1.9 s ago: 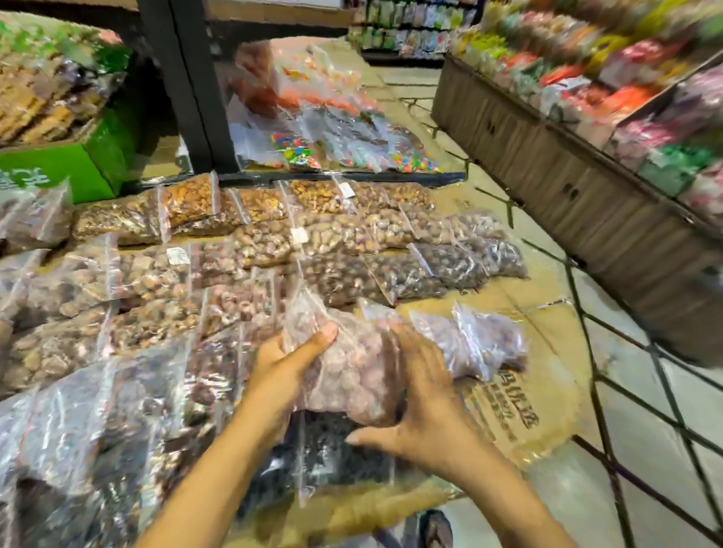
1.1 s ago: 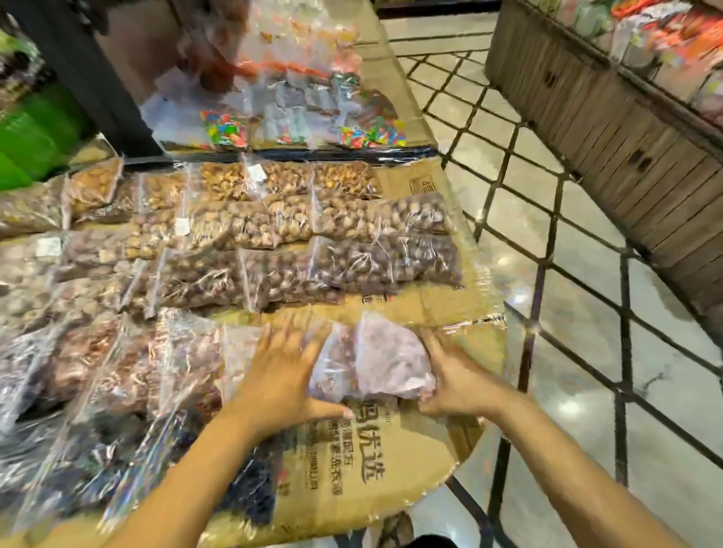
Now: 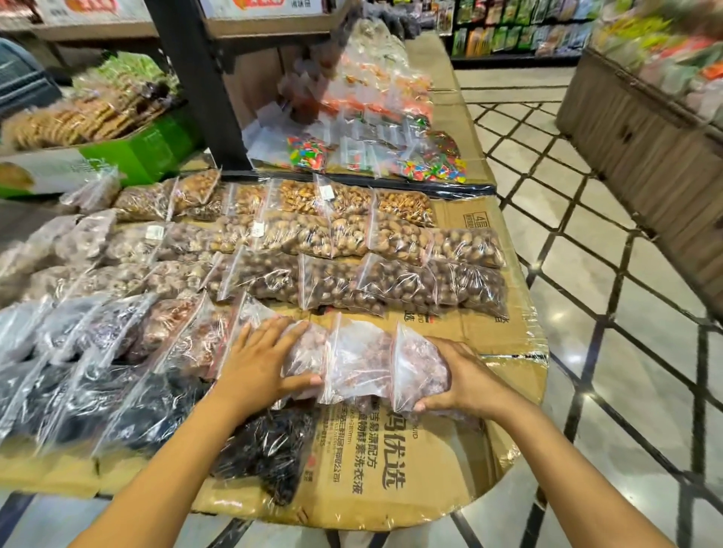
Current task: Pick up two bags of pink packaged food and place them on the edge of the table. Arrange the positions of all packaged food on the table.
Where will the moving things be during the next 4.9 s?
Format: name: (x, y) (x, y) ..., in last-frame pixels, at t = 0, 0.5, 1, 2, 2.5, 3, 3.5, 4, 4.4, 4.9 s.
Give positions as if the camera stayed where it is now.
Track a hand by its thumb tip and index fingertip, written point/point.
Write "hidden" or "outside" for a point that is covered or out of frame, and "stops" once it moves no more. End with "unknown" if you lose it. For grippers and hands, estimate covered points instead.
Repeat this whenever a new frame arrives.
pink dried fruit bag: (418, 368) (440, 374) (440, 374) (417, 368) (421, 366) (418, 360) (418, 359) (449, 362) stops
pink dried fruit bag: (359, 359) (346, 360) (374, 351) (367, 362) (375, 358) (362, 358) (371, 361) stops
pink dried fruit bag: (305, 356) (299, 359) (306, 351) (301, 332) (302, 332) (297, 327) (305, 349) (327, 357) stops
left hand: (322, 379)/(308, 317) (270, 378)/(265, 316) (257, 368)/(248, 318) (369, 402)/(357, 316) (373, 374)/(386, 319) (371, 379)/(368, 322) (319, 352)/(304, 304) (65, 344)/(46, 315) (6, 339)/(21, 293) (27, 288)/(19, 305)
right hand: (414, 411)/(421, 333) (312, 390)/(340, 312) (281, 390)/(309, 314) (392, 405)/(426, 323) (411, 404)/(448, 346) (406, 396)/(446, 343) (402, 394)/(437, 325) (170, 367)/(207, 320) (107, 308)/(156, 289) (129, 305)/(156, 285)

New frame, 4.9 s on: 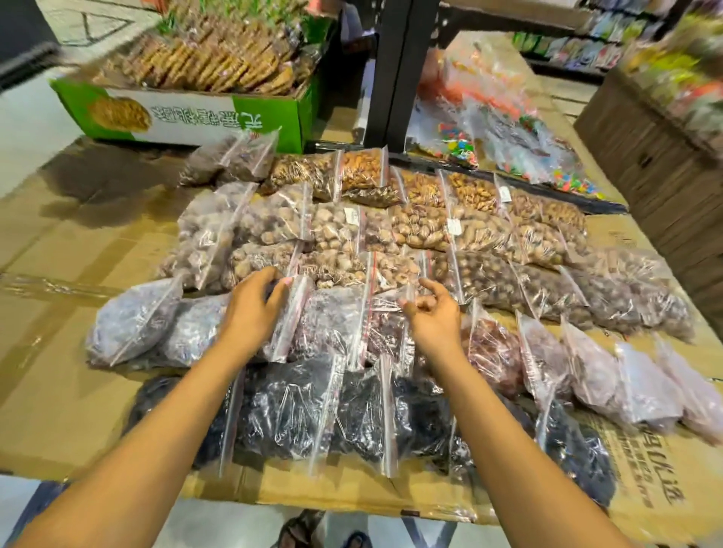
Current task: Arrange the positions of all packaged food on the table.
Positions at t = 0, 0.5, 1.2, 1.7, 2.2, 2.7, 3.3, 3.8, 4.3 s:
grey frosted fruit bag: (133, 322) (133, 322) (141, 323) (156, 314) (147, 316) stops
grey frosted fruit bag: (194, 329) (194, 329) (216, 331) (214, 318) stops
bag of round brown fruit: (195, 258) (195, 258) (195, 258) (195, 258) (194, 254) (221, 279) (221, 267) (226, 265) (206, 256)
left hand: (290, 276)/(276, 295) (304, 278)/(297, 274) (111, 365)/(148, 281) (132, 335)/(153, 287) (137, 250)/(157, 211) (212, 229)/(227, 229) (213, 226)/(231, 234) (222, 226)/(218, 226) (222, 191)/(208, 212)
right hand: (402, 307)/(418, 285) (396, 298)/(415, 272) (229, 297)/(265, 289) (242, 281)/(251, 287) (266, 240)/(284, 239) (299, 214)/(295, 222) (284, 246)/(300, 253) (295, 250)/(287, 251) (310, 239)/(304, 244)

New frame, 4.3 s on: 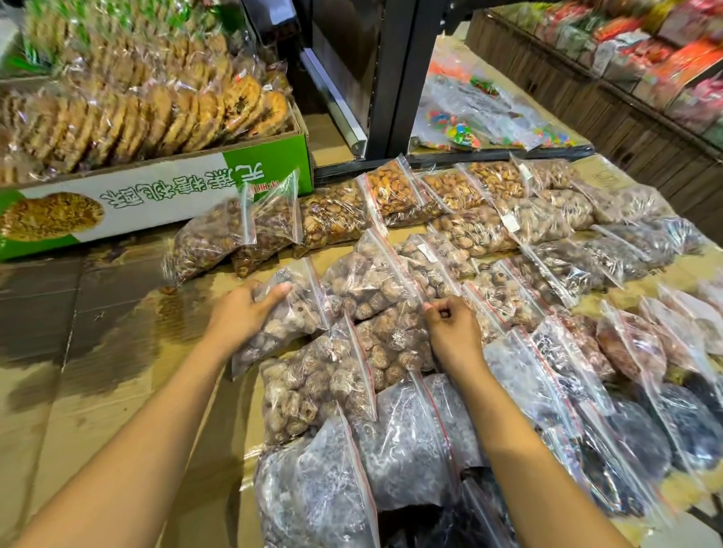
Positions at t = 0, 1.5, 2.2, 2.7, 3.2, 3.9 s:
grey frosted fruit bag: (314, 488) (326, 471) (300, 473) stops
bag of powdered brown plums: (285, 313) (295, 299) stops
black dried fruit bag: (435, 527) (435, 527) outside outside outside outside
black dried fruit bag: outside outside outside outside outside (719, 409)
left hand: (290, 283)/(268, 311) (361, 521)/(318, 415) outside/(454, 532) outside/(444, 515) outside/(463, 496) outside/(645, 371)
right hand: (428, 304)/(426, 312) (534, 436)/(553, 414) (549, 472)/(563, 425) (607, 511)/(579, 442) (639, 486)/(621, 434) outside/(707, 368)

